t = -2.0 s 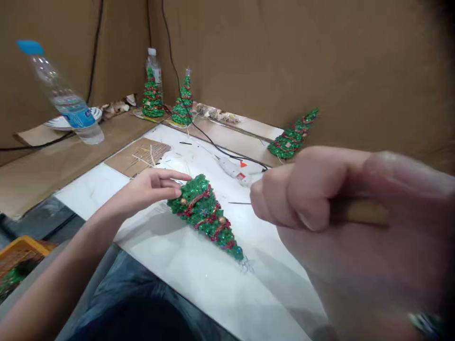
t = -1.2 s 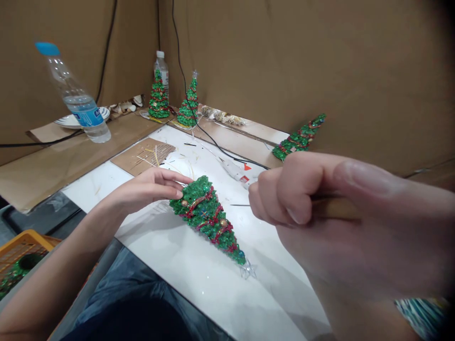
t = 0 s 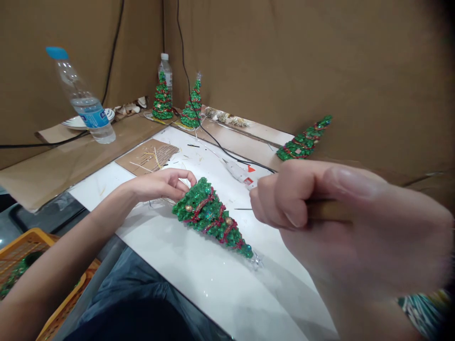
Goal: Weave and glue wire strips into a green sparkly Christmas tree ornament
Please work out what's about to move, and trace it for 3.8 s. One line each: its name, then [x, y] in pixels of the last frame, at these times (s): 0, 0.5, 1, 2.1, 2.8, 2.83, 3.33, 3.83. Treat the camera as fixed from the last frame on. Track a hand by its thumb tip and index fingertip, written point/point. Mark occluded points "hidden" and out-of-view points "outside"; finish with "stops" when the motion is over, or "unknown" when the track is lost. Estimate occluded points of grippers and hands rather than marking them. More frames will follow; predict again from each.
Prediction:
green sparkly Christmas tree ornament: [211, 217] [211, 220] [212, 226] [209, 219] [207, 218] [208, 218] [215, 226] [197, 204]
left hand: [192, 201]/[194, 190] [189, 212]/[194, 196] [194, 213]/[198, 198] [191, 194]/[191, 201] [193, 198]/[187, 205] [192, 198]/[187, 205] [196, 200]/[194, 211] [180, 203]/[182, 204]

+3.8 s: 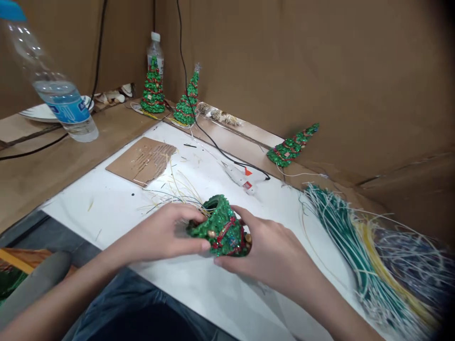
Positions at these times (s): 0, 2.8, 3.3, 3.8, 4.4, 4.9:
green sparkly Christmas tree ornament: [224, 230] [309, 288] [307, 256] [305, 224] [311, 155] [300, 160]
left hand: [211, 236]/[208, 233] [213, 320]/[250, 326] outside [197, 258]/[210, 226] [156, 224]/[164, 204] [165, 242]/[175, 220]
right hand: [221, 249]/[229, 206] [282, 273]/[267, 245] unknown

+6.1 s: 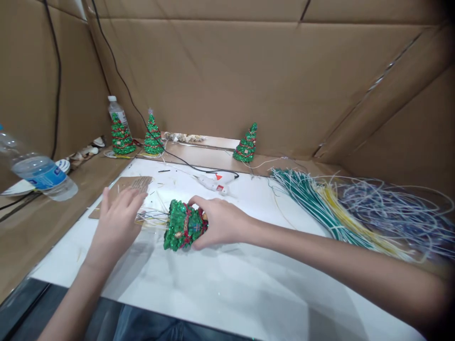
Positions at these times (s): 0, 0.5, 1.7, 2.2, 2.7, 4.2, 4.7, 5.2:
green sparkly Christmas tree ornament: [191, 224] [191, 222] [195, 228] [199, 230] stops
yellow and white wire strip: hidden hidden hidden hidden [347, 254] [232, 197] [213, 212] [206, 212]
left hand: [131, 217]/[152, 198] [162, 247]/[173, 220] [168, 244]/[164, 221] [158, 242]/[152, 218] [160, 240]/[157, 218] [188, 212]/[205, 201] [196, 216]/[212, 201] [157, 220]/[156, 203]
right hand: [195, 249]/[189, 209] [194, 245]/[189, 207] [264, 212]/[257, 206] [317, 243]/[315, 245] [322, 235]/[323, 237] [269, 182]/[252, 182] [222, 213]/[224, 217] [216, 206]/[221, 218]

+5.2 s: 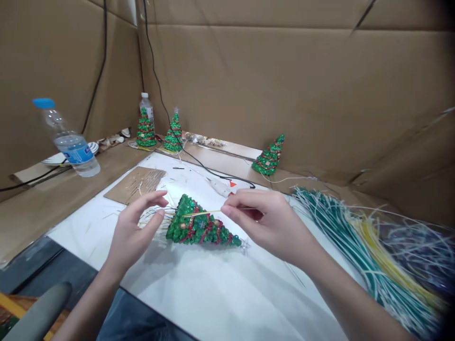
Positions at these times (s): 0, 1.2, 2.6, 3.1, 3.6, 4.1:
green sparkly Christmas tree ornament: [200, 226] [196, 223] [194, 225] [189, 225] [194, 225] [190, 226]
yellow and white wire strip: [213, 211] [201, 217] [202, 220] [188, 225] [207, 222] [201, 223]
left hand: [163, 209]/[165, 193] [174, 217]/[184, 197] [175, 217]/[190, 201] [172, 222]/[191, 200] [170, 221]/[190, 201] [173, 221]/[194, 204]
right hand: [226, 206]/[228, 220] [212, 215]/[212, 222] [213, 221]/[208, 229] [197, 226]/[190, 229] [224, 223]/[219, 237] [205, 226]/[195, 228]

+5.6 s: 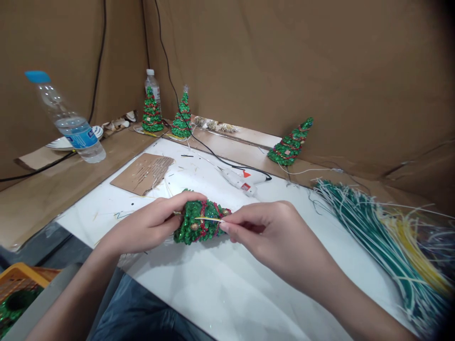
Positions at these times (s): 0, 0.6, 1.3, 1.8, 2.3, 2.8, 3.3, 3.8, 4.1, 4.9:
green sparkly Christmas tree ornament: [203, 222] [201, 221] [197, 224] [200, 223] [200, 221] [195, 218] [194, 218] [193, 217] [197, 219] [199, 217]
yellow and white wire strip: [212, 219] [205, 220] [196, 217] [198, 219] [198, 217] hidden hidden hidden hidden hidden
left hand: [181, 216]/[209, 202] [183, 216]/[208, 201] [180, 219]/[207, 201] [182, 219]/[205, 197] [180, 220]/[203, 193] [185, 219]/[198, 194] [186, 220]/[196, 193] [185, 220]/[196, 193] [185, 218]/[196, 193] [185, 215]/[195, 190]
right hand: [224, 222]/[222, 236] [210, 225]/[205, 229] [207, 219]/[198, 226] [206, 217]/[201, 224] [204, 215]/[204, 216] [205, 216]/[201, 222] [206, 216]/[200, 222] [206, 218]/[196, 225] [203, 214]/[197, 212] [196, 215]/[199, 217]

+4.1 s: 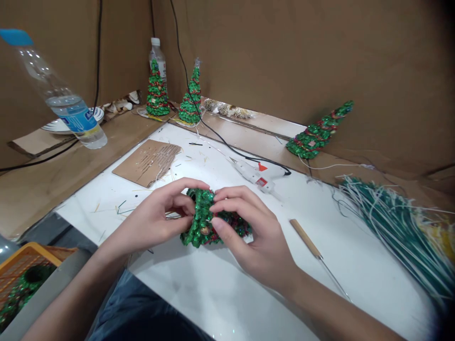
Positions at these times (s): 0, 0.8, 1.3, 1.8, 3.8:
green sparkly Christmas tree ornament: [209, 221] [212, 220] [213, 220] [216, 222] [233, 209]
left hand: [194, 220]/[209, 191] [195, 216]/[207, 186] [196, 215]/[209, 191] [197, 214]/[209, 190] [204, 189]/[214, 166]
right hand: [218, 217]/[211, 216] [208, 218]/[212, 221] [210, 218]/[212, 221] [211, 221]/[212, 221] unknown

